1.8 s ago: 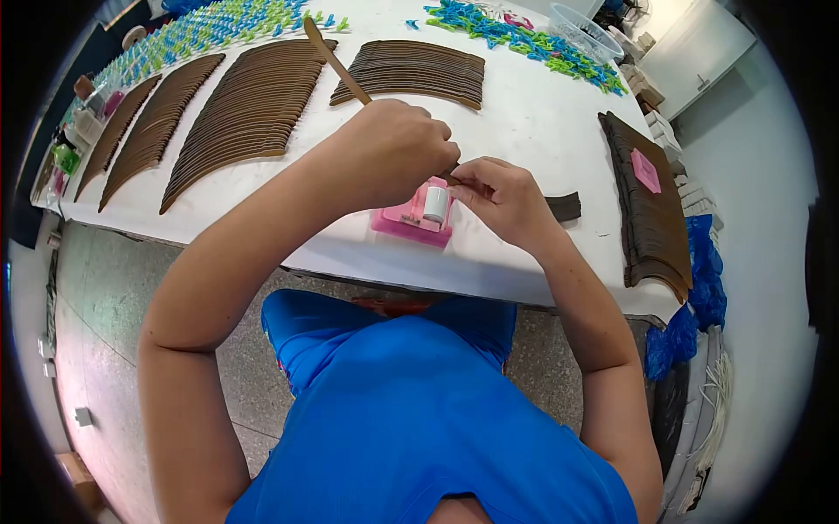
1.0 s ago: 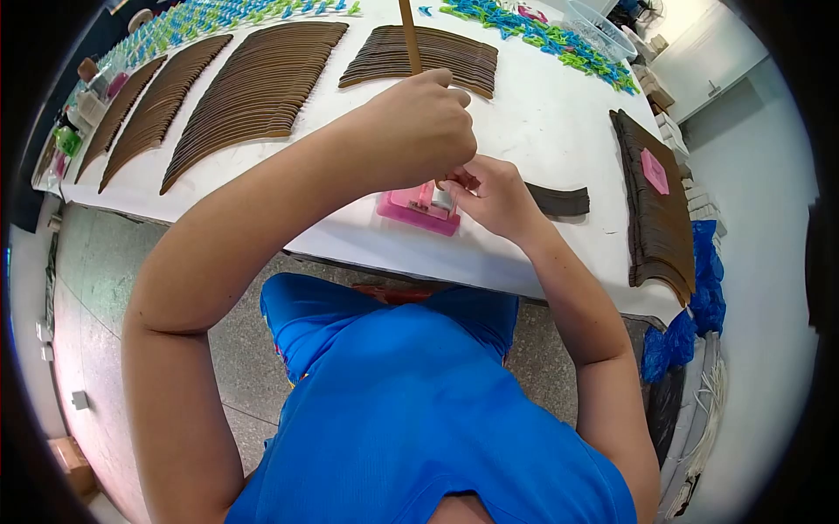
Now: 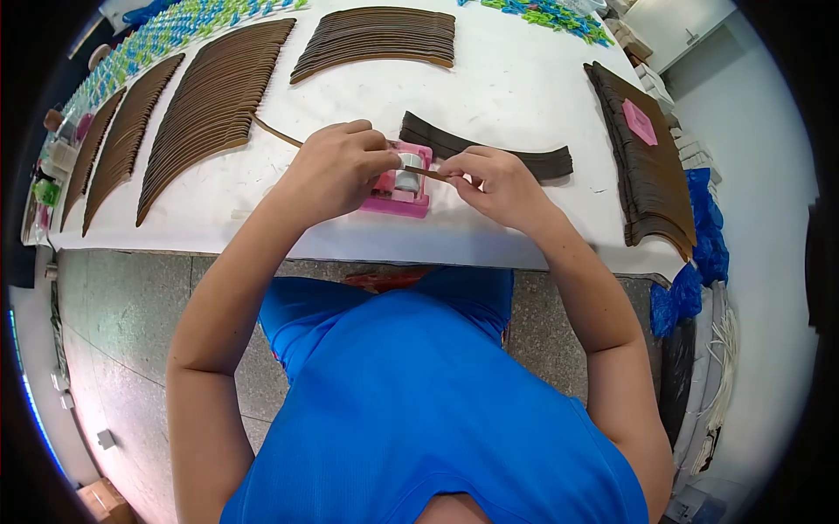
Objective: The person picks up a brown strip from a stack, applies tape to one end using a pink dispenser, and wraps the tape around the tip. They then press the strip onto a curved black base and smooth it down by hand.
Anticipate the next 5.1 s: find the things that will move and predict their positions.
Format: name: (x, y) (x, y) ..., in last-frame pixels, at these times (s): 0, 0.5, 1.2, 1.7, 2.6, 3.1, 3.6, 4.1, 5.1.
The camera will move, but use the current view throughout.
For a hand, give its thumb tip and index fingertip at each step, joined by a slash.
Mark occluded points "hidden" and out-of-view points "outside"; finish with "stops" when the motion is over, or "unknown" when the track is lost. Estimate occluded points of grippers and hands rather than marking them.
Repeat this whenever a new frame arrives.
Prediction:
thin curved brown strip: (338, 155) (445, 176) (542, 123) (461, 103) (396, 39) (371, 65) stops
left hand: (376, 175)/(393, 164) (389, 177)/(404, 167) (440, 161)/(454, 143) (343, 117)/(354, 98) (269, 108)/(273, 95) (328, 91)/(330, 84) (336, 108)/(342, 99) (356, 100)/(352, 89) (354, 102)/(350, 87)
right hand: (457, 179)/(444, 173) (568, 210)/(562, 203) (657, 119)/(649, 102) (590, 188)/(589, 179) (508, 81)/(511, 69) (458, 70)/(460, 69) (449, 89)/(456, 78) (440, 109)/(441, 95) (495, 110)/(497, 100)

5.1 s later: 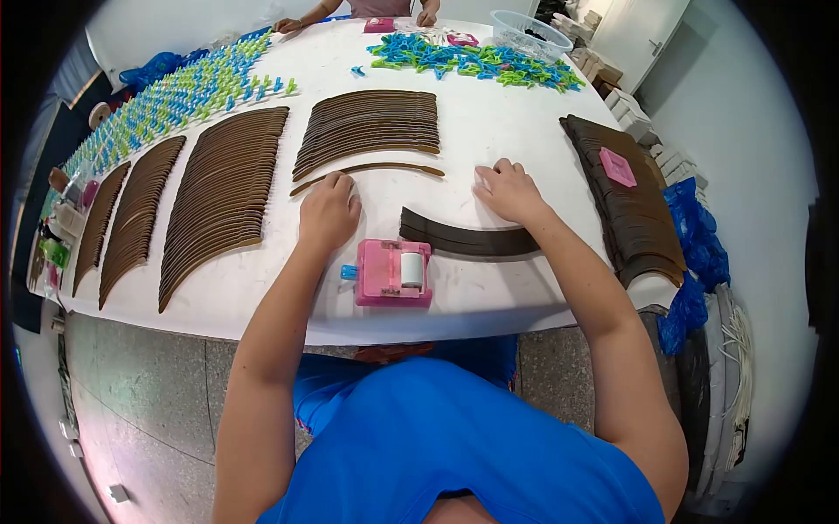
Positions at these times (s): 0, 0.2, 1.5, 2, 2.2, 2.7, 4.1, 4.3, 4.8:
left hand: (354, 199)/(349, 184) (355, 199)/(349, 185) (359, 192)/(346, 174) (368, 188)/(357, 175) (368, 188)/(359, 173) (371, 187)/(359, 170) (339, 195)/(325, 189) stops
right hand: (482, 190)/(483, 178) (485, 198)/(489, 188) (419, 180)/(428, 171) (418, 180)/(423, 161) (417, 180)/(422, 161) (416, 180)/(424, 160) (417, 180)/(430, 156) (416, 181)/(430, 156) (485, 174)/(478, 161)

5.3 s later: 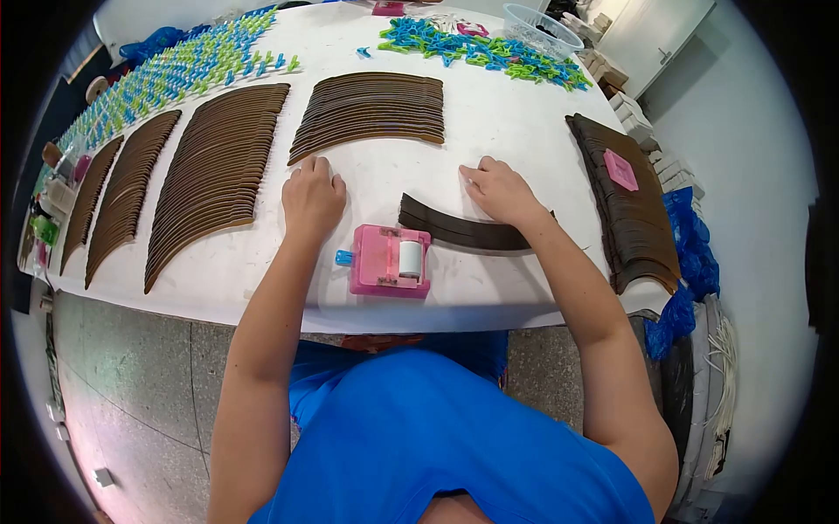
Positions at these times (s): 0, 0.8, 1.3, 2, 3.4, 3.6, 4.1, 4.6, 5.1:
right hand: (471, 185)/(464, 172) (480, 277)/(477, 263) (473, 287)/(469, 272) (515, 291)/(521, 274) (525, 338)/(547, 297) (458, 336)/(467, 283) (503, 320)/(522, 274) (557, 301)/(549, 287) (568, 296)/(558, 296)

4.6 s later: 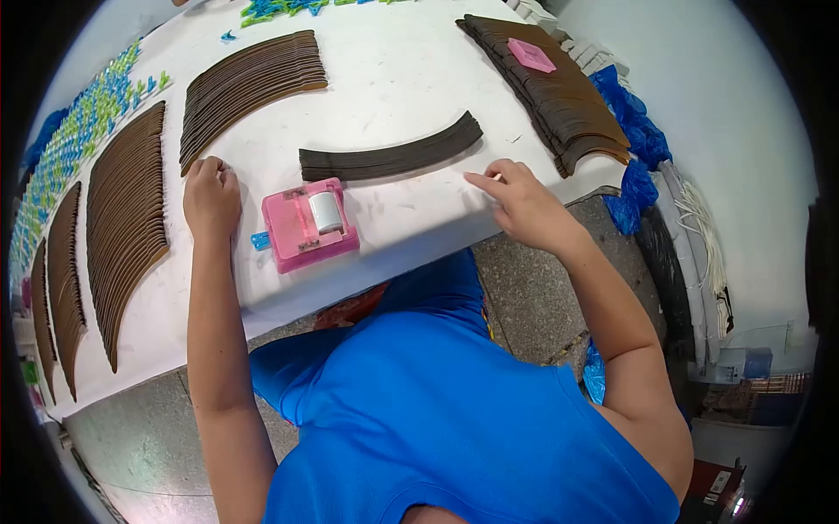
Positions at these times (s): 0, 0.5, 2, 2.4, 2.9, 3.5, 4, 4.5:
thin curved brown strip: hidden hidden (370, 138) (271, 178) (193, 162) (215, 118) (196, 154) (250, 225)
left hand: (223, 170)/(221, 168) (222, 170)/(220, 168) (267, 179)/(265, 167) (303, 182)/(304, 174) (278, 190)/(279, 179) (274, 185)/(275, 191) (263, 198)/(271, 199) (288, 225)/(299, 212)
right hand: (503, 200)/(489, 188) (514, 191)/(503, 195) (414, 125)/(419, 121) (386, 148)/(393, 140) (339, 186)/(344, 176) (327, 202)/(315, 192) (329, 204)/(319, 195) (363, 200)/(348, 198)

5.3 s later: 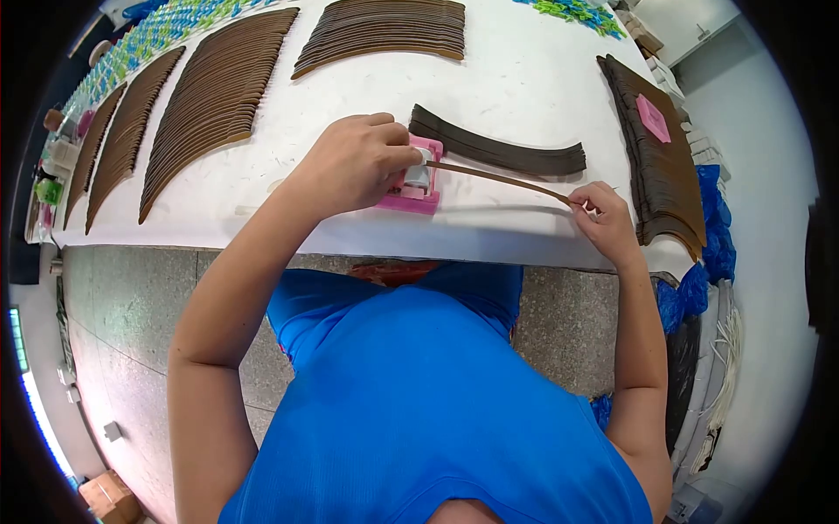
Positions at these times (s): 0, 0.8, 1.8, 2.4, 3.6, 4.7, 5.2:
thin curved brown strip: (456, 169) (558, 115) (448, 73) (419, 70) (374, 63) (377, 56) (378, 55)
left hand: (394, 171)/(410, 159) (446, 158)/(460, 144) (299, 119)/(302, 106) (277, 108)/(284, 99) (353, 103)/(353, 90) (362, 87)/(359, 74) (370, 84)/(366, 71)
right hand: (577, 206)/(575, 201) (675, 111)/(671, 95) (620, 155)/(588, 125) (550, 116)/(552, 105) (457, 81)/(468, 72) (436, 93)/(446, 70) (437, 93)/(447, 70)

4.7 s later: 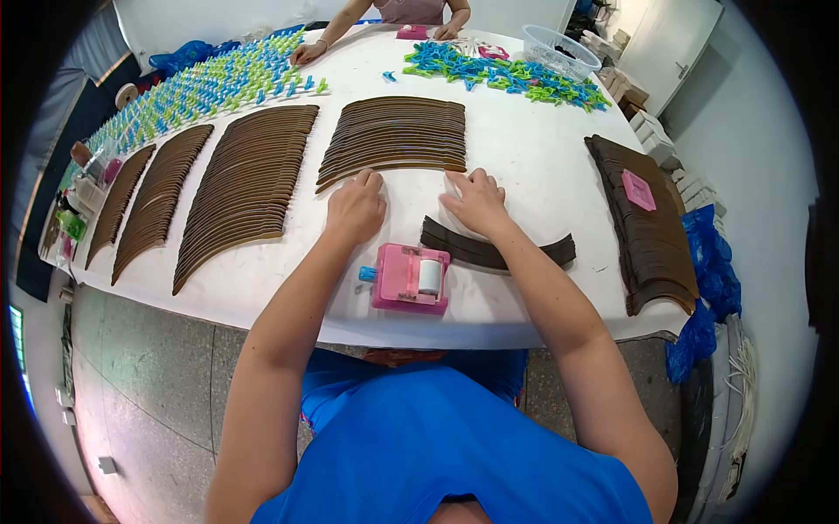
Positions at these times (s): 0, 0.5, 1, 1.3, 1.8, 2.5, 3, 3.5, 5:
thin curved brown strip: hidden hidden hidden hidden hidden hidden hidden (491, 247) (372, 172)
left hand: (379, 197)/(376, 183) (386, 194)/(382, 181) (386, 193)/(383, 179) (386, 193)/(383, 179) (381, 195)/(376, 180) (359, 205)/(344, 197) (358, 205)/(343, 197) (353, 204)/(345, 202) (412, 246)/(403, 251)
right hand: (443, 200)/(451, 176) (443, 200)/(451, 176) (443, 200)/(453, 175) (443, 200)/(454, 174) (443, 198)/(454, 172) (444, 200)/(454, 173) (478, 206)/(481, 197) (524, 251)/(532, 251) (436, 270)/(430, 258)

